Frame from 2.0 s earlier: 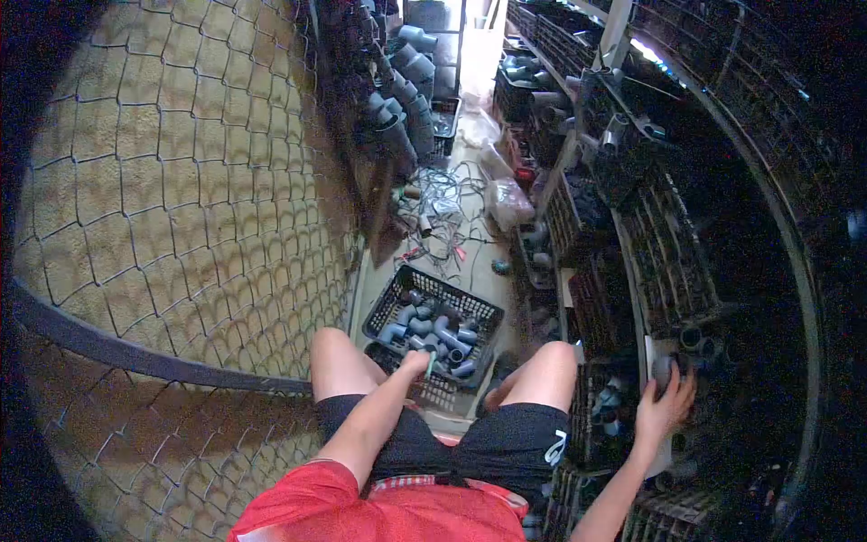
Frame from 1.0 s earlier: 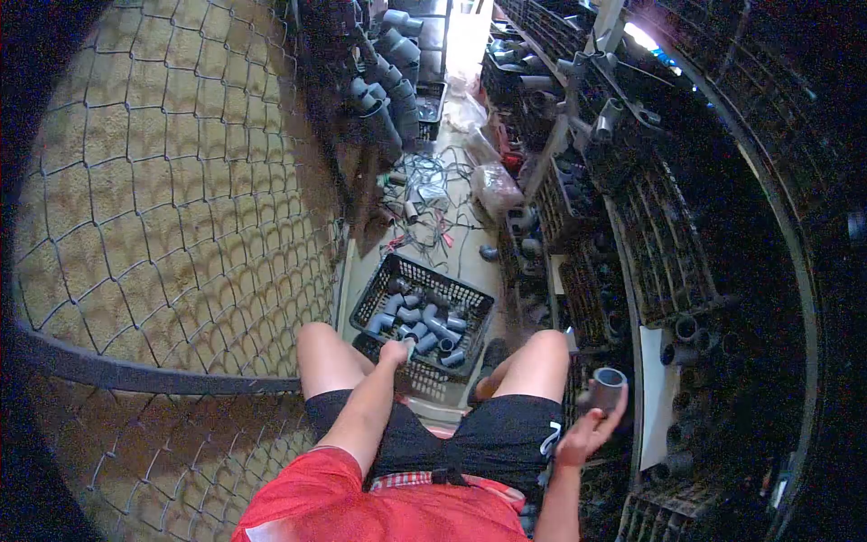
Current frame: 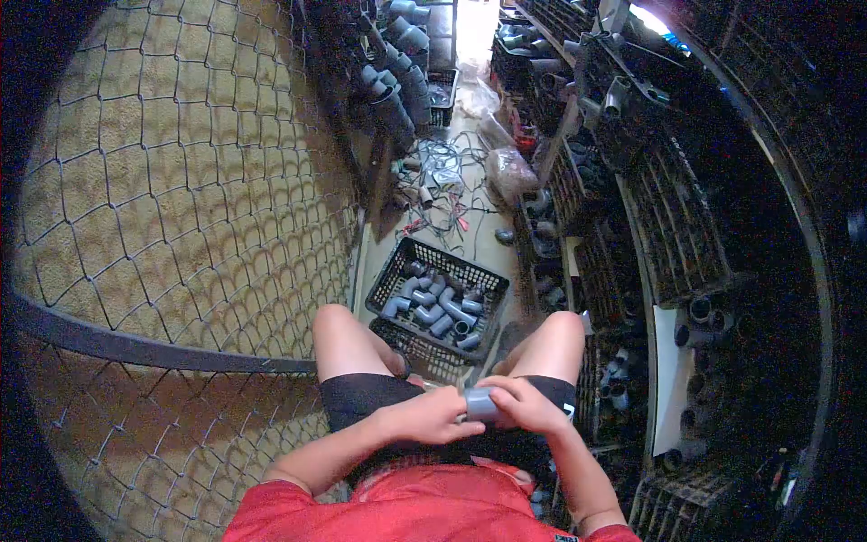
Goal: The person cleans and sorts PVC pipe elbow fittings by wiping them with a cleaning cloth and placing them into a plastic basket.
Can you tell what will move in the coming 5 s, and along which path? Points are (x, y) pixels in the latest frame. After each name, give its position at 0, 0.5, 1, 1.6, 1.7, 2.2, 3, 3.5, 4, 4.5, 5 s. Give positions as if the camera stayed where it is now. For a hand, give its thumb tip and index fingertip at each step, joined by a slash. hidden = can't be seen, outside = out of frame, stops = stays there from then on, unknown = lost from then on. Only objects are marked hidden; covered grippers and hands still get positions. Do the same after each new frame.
green-grey cleaning cloth: (459, 404) (450, 365) (477, 365) (467, 416) (475, 423) (459, 415) (465, 451) (444, 343) (482, 375) (469, 362) (393, 321)
grey PVC elbow fitting: (484, 404) (486, 388) (490, 388) (484, 397) (484, 398) (469, 394) (468, 425) (514, 355) (501, 388) (482, 370) (467, 353)
left hand: (479, 431)/(478, 419) (466, 400)/(463, 388) (473, 395)/(485, 361) (489, 405)/(486, 396) (486, 410)/(483, 403) (477, 403)/(473, 399) (489, 419)/(487, 425) (467, 371)/(462, 337) (475, 402)/(482, 394) (476, 370)/(477, 367) (404, 335)/(404, 334)
right hand: (489, 395)/(480, 388) (502, 387)/(487, 373) (521, 365)/(482, 359) (529, 369)/(512, 385) (524, 367)/(506, 380) (491, 378)/(490, 378) (490, 411)/(483, 400) (525, 350)/(523, 329) (497, 379)/(491, 359) (483, 367)/(481, 350) (480, 336)/(461, 341)

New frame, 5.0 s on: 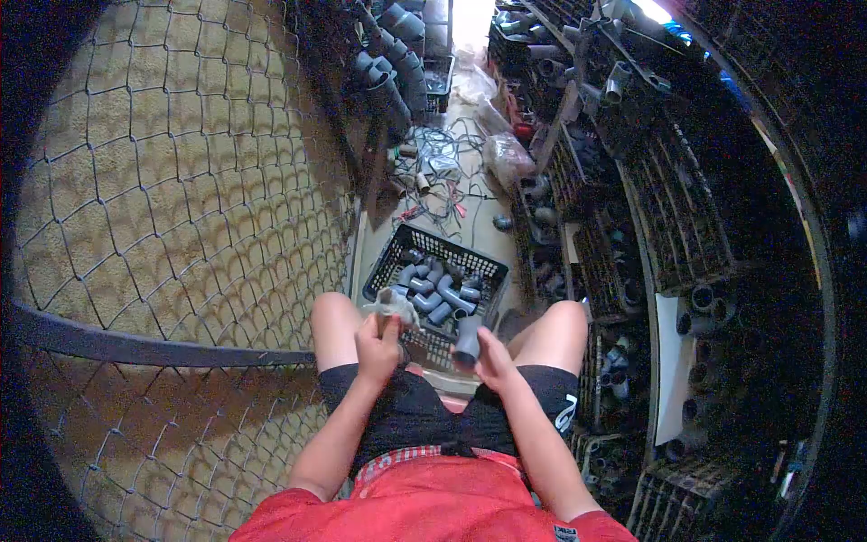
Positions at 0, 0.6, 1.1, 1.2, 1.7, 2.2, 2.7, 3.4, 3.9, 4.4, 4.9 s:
green-grey cleaning cloth: (392, 310) (408, 318) (417, 316) (419, 316) (427, 320) (426, 322) (430, 325) (474, 352) (488, 394) (477, 406) (471, 404)
grey PVC elbow fitting: (685, 444) (685, 444) (685, 444) (688, 442) (698, 435) (698, 441) (699, 441) (493, 366) (492, 378) (488, 382) (479, 385)
left hand: (402, 324)/(403, 323) (406, 315)/(413, 323) (413, 314)/(421, 325) (416, 314)/(424, 325) (422, 316)/(429, 325) (422, 317)/(428, 329) (428, 322)/(433, 330) (474, 377)/(483, 366) (501, 418)/(485, 406) (496, 425)/(496, 414) (479, 411)/(462, 403)
right hand: (480, 324)/(461, 330) (485, 313)/(487, 320) (675, 358)/(685, 345) (714, 379)/(730, 373) (695, 401)/(710, 388) (688, 425)/(710, 396) (695, 422)/(718, 393) (504, 342)/(485, 340) (502, 358)/(505, 362) (505, 362)/(506, 363) (487, 368)/(478, 370)

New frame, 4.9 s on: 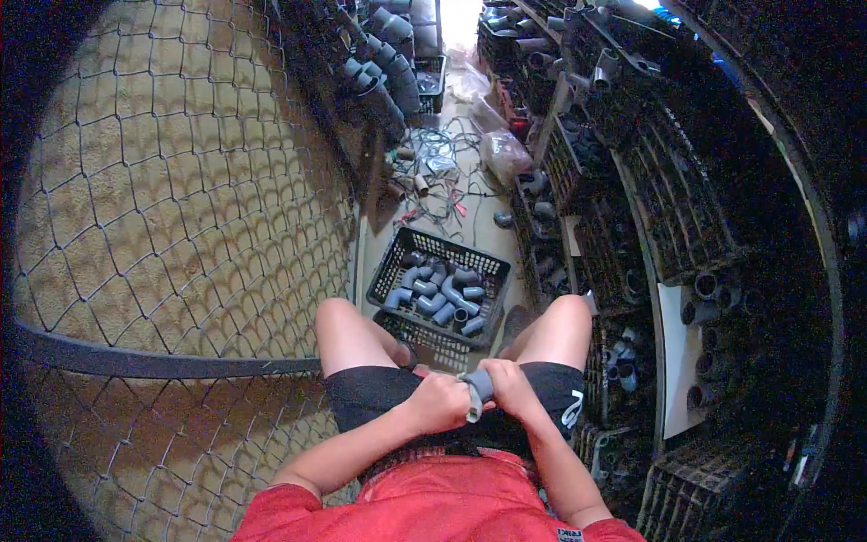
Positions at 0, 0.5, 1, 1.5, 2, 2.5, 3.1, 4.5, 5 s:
green-grey cleaning cloth: (473, 404) (482, 366) (465, 371) (459, 356) (457, 389) (458, 352) (448, 322) (482, 432) (467, 394)
grey PVC elbow fitting: (481, 385) (508, 343) (496, 365) (474, 369) (482, 380) (469, 319) hidden hidden hidden
grey PVC elbow fitting: (704, 396) (704, 396) (704, 396) (704, 396) (704, 396) (704, 396) (707, 400) (488, 414) (482, 360)
left hand: (481, 411)/(464, 403) (478, 401)/(491, 360) (469, 381)/(471, 368) (460, 371)/(457, 358) (474, 398)/(472, 384) (461, 331)/(461, 340) (448, 309)/(450, 319) (484, 422)/(496, 439) (484, 402)/(489, 375)
right hand: (487, 367)/(479, 369) (522, 334)/(480, 335) (532, 327)/(503, 331) (489, 344)/(485, 355) (503, 350)/(488, 353) (658, 349)/(666, 335) (708, 390)/(723, 379) (518, 397)/(508, 399) (496, 348)/(509, 313)

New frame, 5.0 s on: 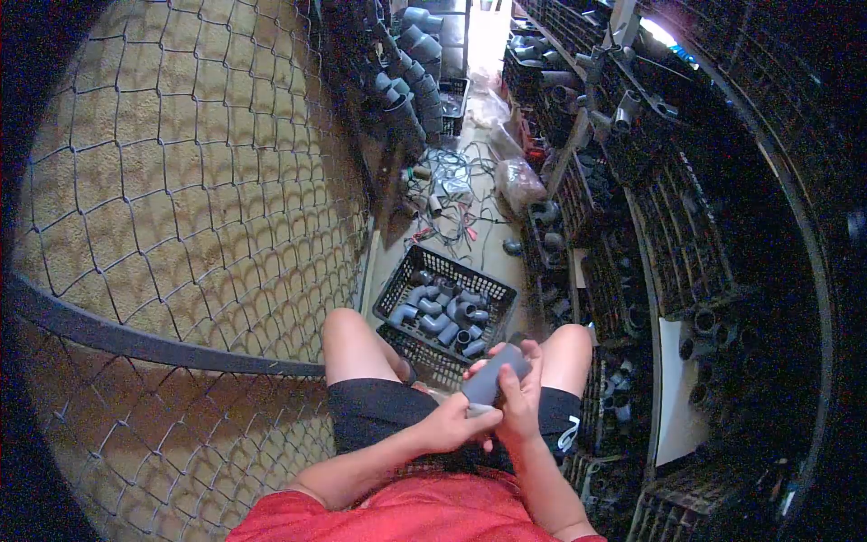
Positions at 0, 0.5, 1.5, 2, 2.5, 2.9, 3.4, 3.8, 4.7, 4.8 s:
green-grey cleaning cloth: (475, 409) (497, 361) (484, 393) (452, 348) (446, 342) (453, 338) (515, 367) (475, 380) (468, 391) (470, 392)
grey PVC elbow fitting: (496, 377) (516, 366) (506, 381) hidden hidden hidden hidden hidden hidden hidden
grey PVC elbow fitting: (706, 393) (706, 393) (706, 393) (707, 401) (705, 403) (694, 416) (553, 376) (514, 394) (488, 397) (497, 394)
left hand: (492, 418)/(497, 393) (515, 387)/(503, 337) (486, 399)/(496, 373) (459, 335)/(462, 340) (456, 338)/(462, 343) (467, 342)/(472, 336) (534, 419)/(530, 367) (502, 410)/(507, 368) (491, 421)/(499, 385) (493, 420)/(497, 388)
right hand: (509, 367)/(523, 335) (522, 340)/(512, 325) (513, 357)/(512, 346) (703, 395)/(728, 391) (702, 404)/(719, 396) (703, 428)/(709, 411) (575, 370)/(560, 356) (531, 393)/(520, 379) (499, 370)/(491, 382) (515, 366)/(499, 381)

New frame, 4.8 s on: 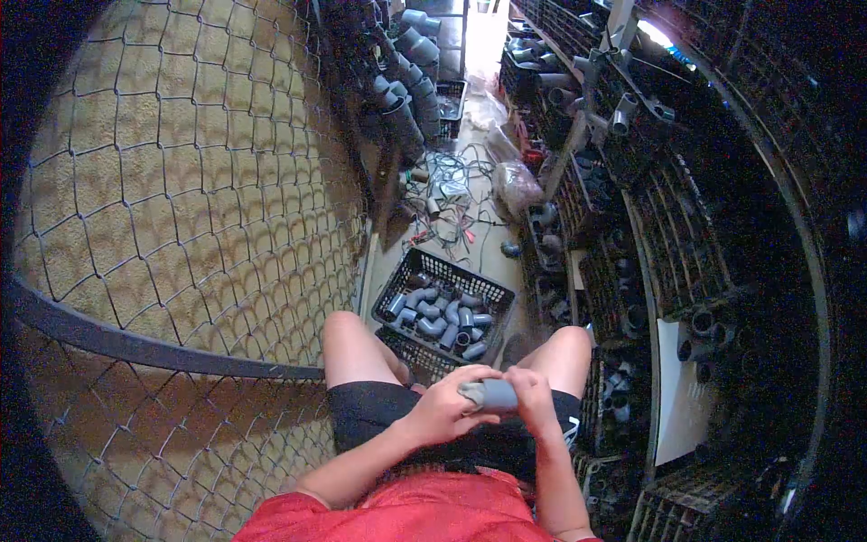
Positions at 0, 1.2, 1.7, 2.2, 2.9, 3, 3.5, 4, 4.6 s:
green-grey cleaning cloth: (470, 394) (451, 413) (462, 379) (522, 403) (473, 423) (477, 425) (468, 419) (437, 333) (464, 341)
grey PVC elbow fitting: (497, 396) (483, 406) (496, 384) (524, 364) (507, 396) (506, 403) (503, 406) hidden hidden
left hand: (493, 422)/(497, 390) (492, 419)/(494, 409) (472, 391)/(481, 364) (508, 416)/(517, 373) (492, 395)/(483, 382) (499, 409)/(496, 386) (507, 403)/(499, 392) (447, 335)/(446, 336) (455, 341)/(456, 332)
right hand: (515, 368)/(499, 382) (513, 375)/(509, 374) (486, 379)/(473, 364) (548, 356)/(531, 342) (543, 378)/(525, 363) (543, 382)/(526, 379) (555, 407)/(542, 409) (705, 397)/(721, 394) (703, 368)/(723, 363)

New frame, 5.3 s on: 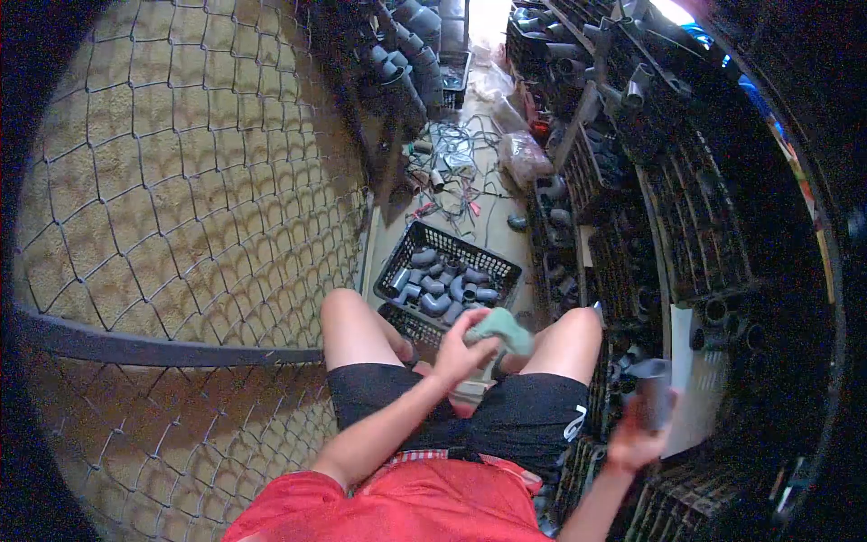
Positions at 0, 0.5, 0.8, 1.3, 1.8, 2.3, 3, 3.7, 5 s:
green-grey cleaning cloth: (497, 335) (515, 381) (486, 393) (486, 390) (474, 388) (459, 365) (460, 366) (460, 368) (488, 378)
grey PVC elbow fitting: (653, 393) (538, 393) (517, 402) (522, 398) (508, 395) (496, 364) (497, 364) (496, 367) (529, 366)
grey PVC elbow fitting: hidden hidden (690, 416) (690, 416) (682, 388) (714, 398) (705, 391) stops
left hand: (498, 343)/(489, 313) (517, 387)/(535, 368) (508, 402)/(515, 372) (504, 402)/(513, 384) (493, 396)/(500, 381) (477, 372)/(486, 352) (481, 375)/(487, 352) (482, 379)/(486, 354) (487, 393)/(485, 355)
right hand: (667, 413)/(668, 389) (559, 370)/(553, 376) (525, 385)/(524, 385) (639, 371)/(636, 352) (695, 397)/(680, 364) (725, 411)/(720, 373) (710, 406)/(696, 375) (704, 386)/(691, 358) (545, 343)/(544, 338)

